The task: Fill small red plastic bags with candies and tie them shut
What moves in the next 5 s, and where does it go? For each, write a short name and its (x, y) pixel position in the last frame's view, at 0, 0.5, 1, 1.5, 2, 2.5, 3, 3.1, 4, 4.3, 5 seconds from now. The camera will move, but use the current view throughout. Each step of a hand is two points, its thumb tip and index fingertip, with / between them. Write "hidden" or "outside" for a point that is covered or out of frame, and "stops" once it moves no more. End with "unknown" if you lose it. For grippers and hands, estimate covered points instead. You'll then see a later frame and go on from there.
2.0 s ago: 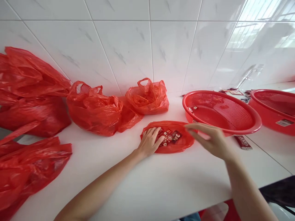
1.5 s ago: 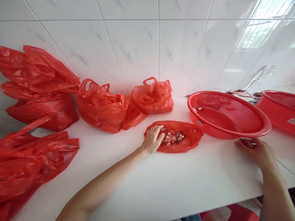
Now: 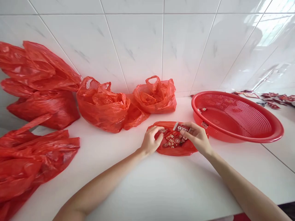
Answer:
dark red candy packet with white lettering: (182, 128) (167, 135) (163, 136) (168, 133) (164, 131) stops
red candy packet with round patterns: (171, 142) (174, 142) (173, 141) (178, 142) (179, 139) (180, 135) hidden hidden hidden hidden hidden
left hand: (162, 134)/(165, 130) (164, 142)/(169, 129) (164, 137)/(166, 129) (171, 144)/(171, 140) (169, 140)/(169, 133) (168, 140)/(171, 140) (175, 140)/(173, 136) (176, 140)/(174, 137) (175, 139)/(172, 145) (173, 137)/(171, 139) (170, 133)/(165, 142)
right hand: (179, 131)/(179, 127) (181, 137)/(173, 128) (182, 140)/(177, 132) (183, 130)/(180, 133) (176, 143)/(174, 134) (180, 135)/(176, 130) (174, 137)/(174, 136) (175, 135)/(176, 136) (176, 134)/(176, 137) (172, 138)/(174, 141) (173, 140)/(177, 144)

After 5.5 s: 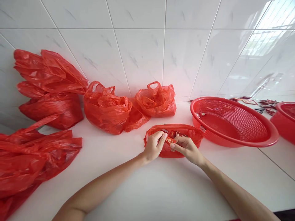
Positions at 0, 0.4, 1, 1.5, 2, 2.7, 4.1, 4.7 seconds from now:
small red plastic bag: (174, 141) (174, 141) (174, 141) (169, 139) (152, 129) (145, 129) (174, 131) (166, 129)
dark red candy packet with white lettering: (165, 131) (165, 131) (164, 136) (161, 136) (161, 136) hidden hidden hidden
orange-red candy with gold lettering: (170, 141) (171, 140) (166, 145) (166, 145) (166, 145) hidden hidden hidden
left hand: (167, 134)/(162, 143) (168, 134)/(162, 144) (162, 133)/(162, 133) (145, 138)/(151, 126) (133, 125)/(139, 109) (131, 112)/(134, 102) (142, 105)/(148, 93) (151, 129)/(149, 106)
right hand: (170, 144)/(174, 150) (171, 143)/(175, 148) (175, 136)/(183, 142) (186, 131)/(183, 128) (176, 133)/(173, 126) (177, 110)/(175, 105) (200, 96)/(197, 106) (186, 99)/(184, 105)

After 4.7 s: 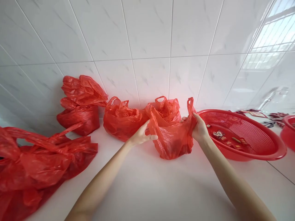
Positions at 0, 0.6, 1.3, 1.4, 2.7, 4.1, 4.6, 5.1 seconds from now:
small red plastic bag: (172, 136) (176, 134) (173, 148) (172, 148) (175, 144) (168, 126) (176, 150) (174, 158)
left hand: (159, 137)/(158, 117) (167, 119)/(165, 125) (172, 123)/(169, 119) (172, 124)/(168, 120) (169, 133)/(175, 121) (152, 115)/(152, 113) (181, 130)/(178, 133) (166, 119)/(166, 123)
right hand: (190, 111)/(188, 116) (191, 109)/(187, 115) (172, 135)/(177, 138) (174, 139)/(177, 140) (177, 129)/(176, 121) (203, 108)/(205, 112) (179, 131)/(177, 120) (166, 138)/(176, 142)

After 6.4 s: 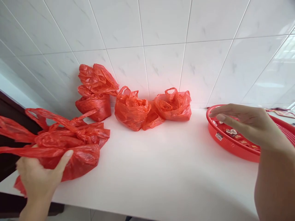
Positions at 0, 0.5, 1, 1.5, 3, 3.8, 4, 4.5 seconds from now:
small red plastic bag: (172, 101) (172, 101) (172, 101) (173, 100) (191, 114) (180, 143) (187, 137) (184, 144)
right hand: (216, 116)/(211, 116) (224, 116)/(218, 117) (205, 133)/(198, 131) (199, 136)/(194, 129) (210, 104)/(208, 111) (195, 134)/(182, 124) (208, 116)/(202, 106) (188, 146)/(188, 151)

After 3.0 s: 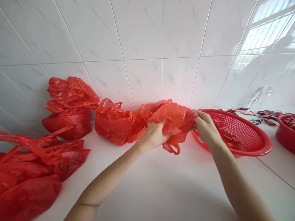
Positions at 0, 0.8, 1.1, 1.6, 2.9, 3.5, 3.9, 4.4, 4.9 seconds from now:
small red plastic bag: (173, 123) (164, 154) (172, 145) (171, 153) (165, 154) (162, 146) (164, 155) (167, 157) (168, 158)
right hand: (187, 112)/(187, 119) (177, 143)/(164, 134) (187, 124)/(181, 114) (174, 155)/(175, 160) (186, 162)/(178, 152) (175, 145)/(174, 149) (174, 157)/(172, 151) (178, 163)/(172, 156) (188, 161)/(174, 150)

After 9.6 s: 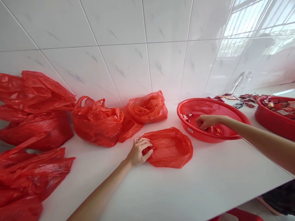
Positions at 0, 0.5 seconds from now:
right hand: (202, 131)/(202, 127) (196, 130)/(197, 125)

